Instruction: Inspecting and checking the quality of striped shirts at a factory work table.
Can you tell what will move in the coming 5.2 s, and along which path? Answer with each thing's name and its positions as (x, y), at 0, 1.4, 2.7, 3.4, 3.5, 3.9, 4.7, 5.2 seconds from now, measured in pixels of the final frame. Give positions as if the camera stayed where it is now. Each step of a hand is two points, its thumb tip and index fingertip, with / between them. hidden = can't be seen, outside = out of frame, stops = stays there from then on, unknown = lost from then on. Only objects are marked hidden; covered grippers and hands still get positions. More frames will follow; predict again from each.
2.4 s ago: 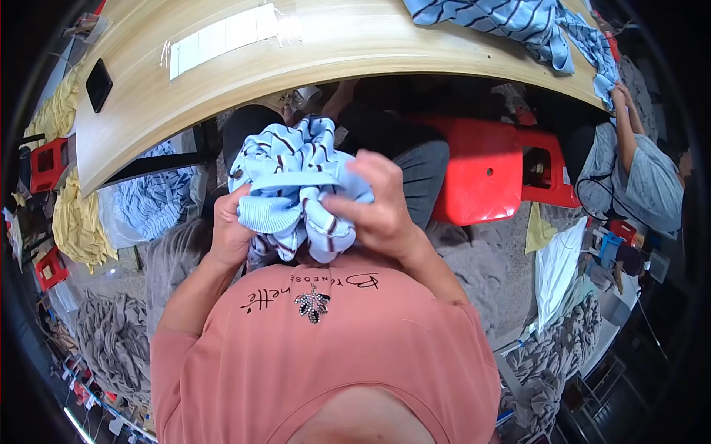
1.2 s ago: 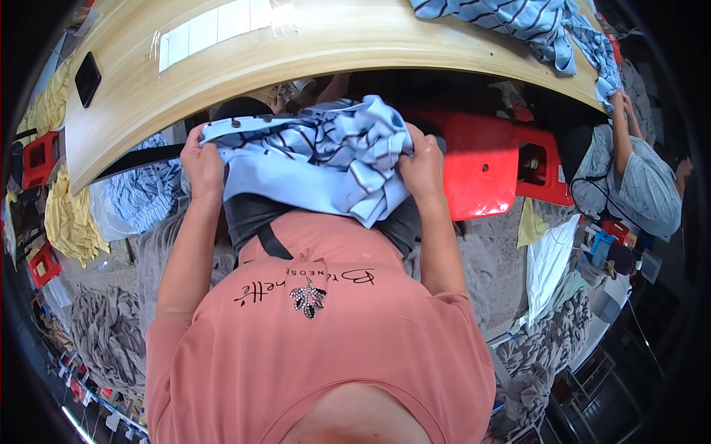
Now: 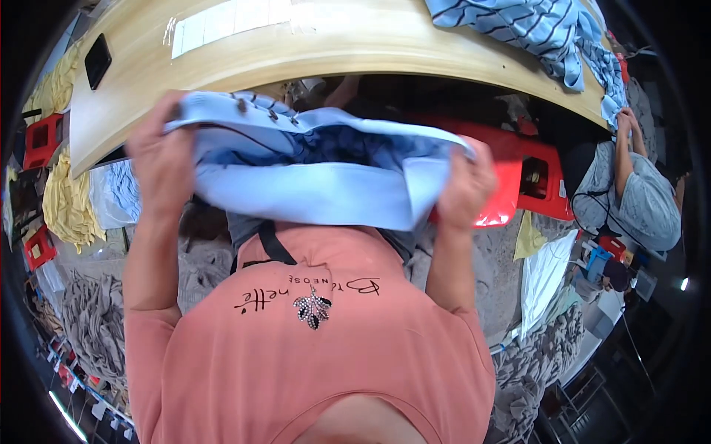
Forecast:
light blue striped shirt: (317, 161) (163, 285) (267, 157) (255, 153) (256, 150) (257, 150) (252, 151) (251, 148)
left hand: (187, 131)/(195, 120) (141, 284)/(140, 250) (256, 152)/(257, 148) (296, 194)/(293, 185) (302, 196)/(299, 182) (299, 184)/(300, 178) (292, 178)/(295, 173) (287, 159)/(281, 165)
right hand: (456, 150)/(453, 151) (309, 111)/(299, 107) (362, 180)/(351, 169) (311, 214)/(303, 191) (309, 213)/(300, 183) (322, 171)/(321, 149) (312, 181)/(312, 169) (299, 191)/(296, 177)

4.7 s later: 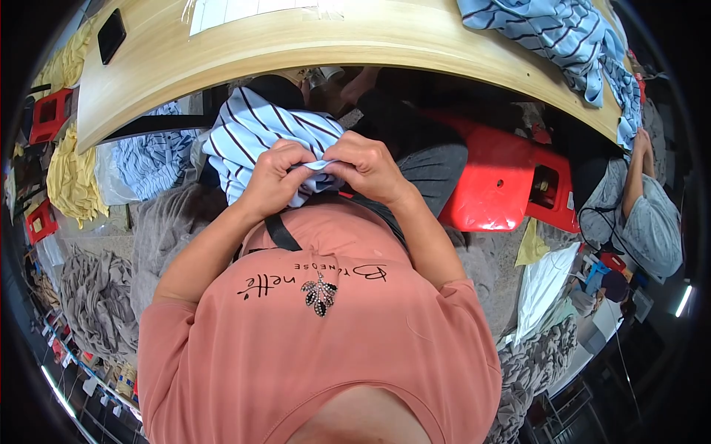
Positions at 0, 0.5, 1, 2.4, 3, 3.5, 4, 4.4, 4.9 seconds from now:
left hand: (309, 166)/(312, 162) (306, 147)/(300, 151) (296, 130)/(296, 137) (323, 169)/(325, 171) (310, 169)/(310, 171) (303, 174)/(303, 172) (310, 162)/(311, 162) (278, 175)/(280, 174) (312, 166)/(300, 161)
right hand: (330, 171)/(331, 159) (316, 180)/(315, 166) (310, 184)/(311, 159) (341, 184)/(332, 174) (330, 175)/(323, 170) (315, 186)/(317, 173) (324, 161)/(326, 160) (347, 175)/(334, 156) (323, 206)/(325, 202)

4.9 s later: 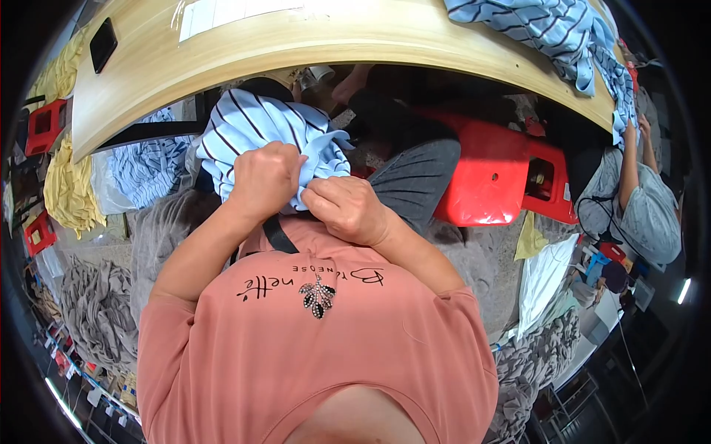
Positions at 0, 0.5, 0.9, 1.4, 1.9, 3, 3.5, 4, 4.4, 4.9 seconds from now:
light blue striped shirt: (271, 133) (272, 136) (269, 138) (265, 140) (266, 141) (263, 141) (262, 142) (260, 144) (263, 142) (268, 149)
left hand: (305, 166)/(292, 162) (308, 164)/(304, 160) (311, 173)/(307, 179) (308, 181)/(309, 184) (302, 180)/(303, 177) (305, 177)/(303, 179) (299, 182)/(299, 184) (295, 177)/(293, 177) (297, 172)/(298, 174) (293, 193)/(288, 182)
right hand: (316, 205)/(318, 201) (317, 206)/(318, 200) (324, 199)/(316, 193) (330, 192)/(319, 185) (320, 190)/(313, 183) (325, 192)/(316, 185) (320, 186)/(308, 181) (314, 180)/(306, 175) (319, 165)/(309, 156) (323, 196)/(315, 187)

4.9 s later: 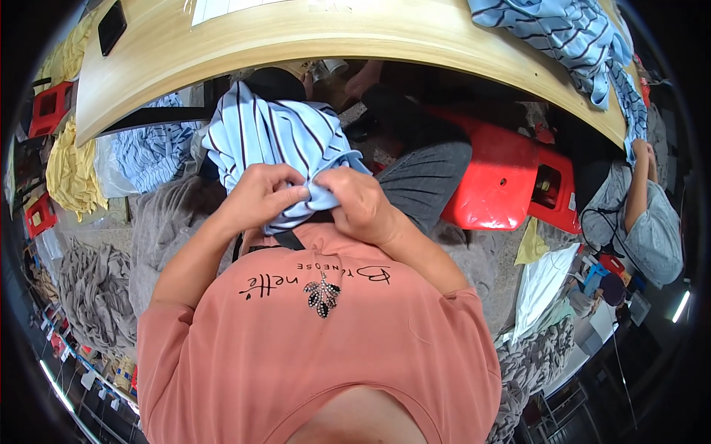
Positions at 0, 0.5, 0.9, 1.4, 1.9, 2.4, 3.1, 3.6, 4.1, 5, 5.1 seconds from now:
light blue striped shirt: (278, 142) (285, 136) (287, 134) (290, 134) (289, 141) (305, 140) (294, 149) (293, 146) (288, 146) (287, 139) (287, 139)
left hand: (301, 188)/(296, 176) (308, 175)/(315, 173) (335, 175)/(338, 174) (320, 153)/(321, 154) (332, 180)/(334, 185) (324, 139)/(330, 147) (402, 175)/(394, 169) (373, 179)/(370, 179) (367, 175)/(368, 179) (347, 175)/(347, 174) (346, 176)/(347, 174)
right hand: (332, 193)/(325, 185) (354, 197)/(341, 182) (357, 199)/(347, 185) (357, 193)/(342, 174) (361, 196)/(352, 184) (370, 202)/(373, 172) (408, 217)/(407, 198) (381, 200)/(381, 193) (380, 195)/(379, 182) (360, 188)/(358, 180) (359, 188)/(358, 179)

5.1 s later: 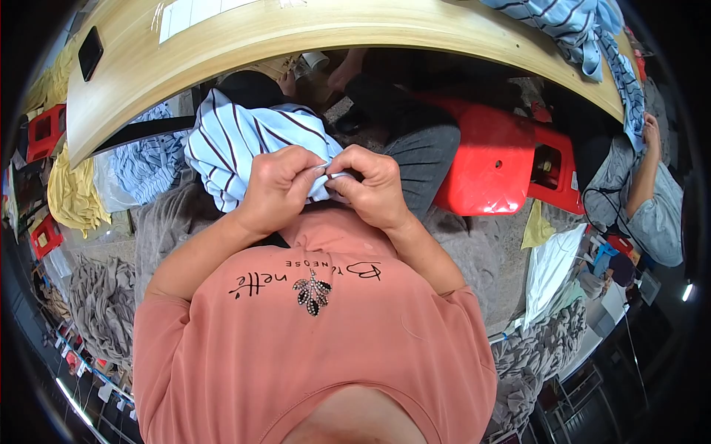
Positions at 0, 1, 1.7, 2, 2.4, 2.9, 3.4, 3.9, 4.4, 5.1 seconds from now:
light blue striped shirt: (256, 141) (268, 147) (273, 140) (287, 144) (295, 147) (284, 142) (256, 145) (250, 147) (275, 139) (260, 123)
left hand: (318, 171)/(319, 169) (273, 178)/(273, 177) (302, 178)/(301, 173) (301, 182)/(293, 182) (299, 173)/(299, 177) (298, 173)/(290, 179) (304, 175)/(304, 178) (301, 185)/(303, 186) (289, 170)/(295, 169) (287, 135)/(284, 141)
right hand: (334, 182)/(330, 174) (347, 181)/(338, 164) (335, 218)/(326, 209) (317, 221)/(312, 208) (308, 203)/(317, 199) (306, 191)/(307, 186) (323, 197)/(319, 190) (316, 204)/(318, 201) (287, 202)/(281, 183) (283, 165)/(288, 154)

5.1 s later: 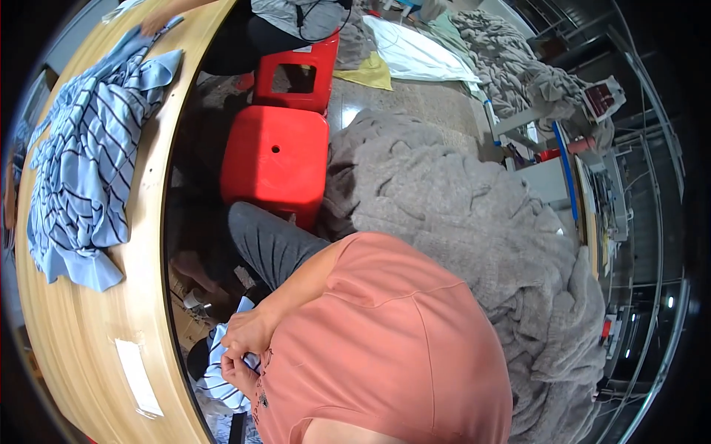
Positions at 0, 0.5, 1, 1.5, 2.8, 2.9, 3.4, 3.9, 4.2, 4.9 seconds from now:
light blue striped shirt: (220, 366) (228, 369) (232, 375) (232, 374) (224, 383) stops
left hand: (233, 347)/(238, 350) (243, 356)/(248, 361) (247, 351)/(248, 353) (250, 374)/(254, 378) (236, 345)/(238, 341) (237, 344)/(238, 342) (242, 343)/(245, 342) (251, 349)/(254, 350) (249, 347)/(248, 348) (246, 358)/(245, 356)
right hand: (249, 357)/(242, 352) (253, 354)/(247, 353) (248, 339)/(246, 338) (252, 332)/(239, 340) (254, 337)/(243, 345) (253, 336)/(242, 344) (260, 336)/(250, 344) (261, 339)/(252, 346) (258, 336)/(252, 339) (248, 340)/(243, 345)

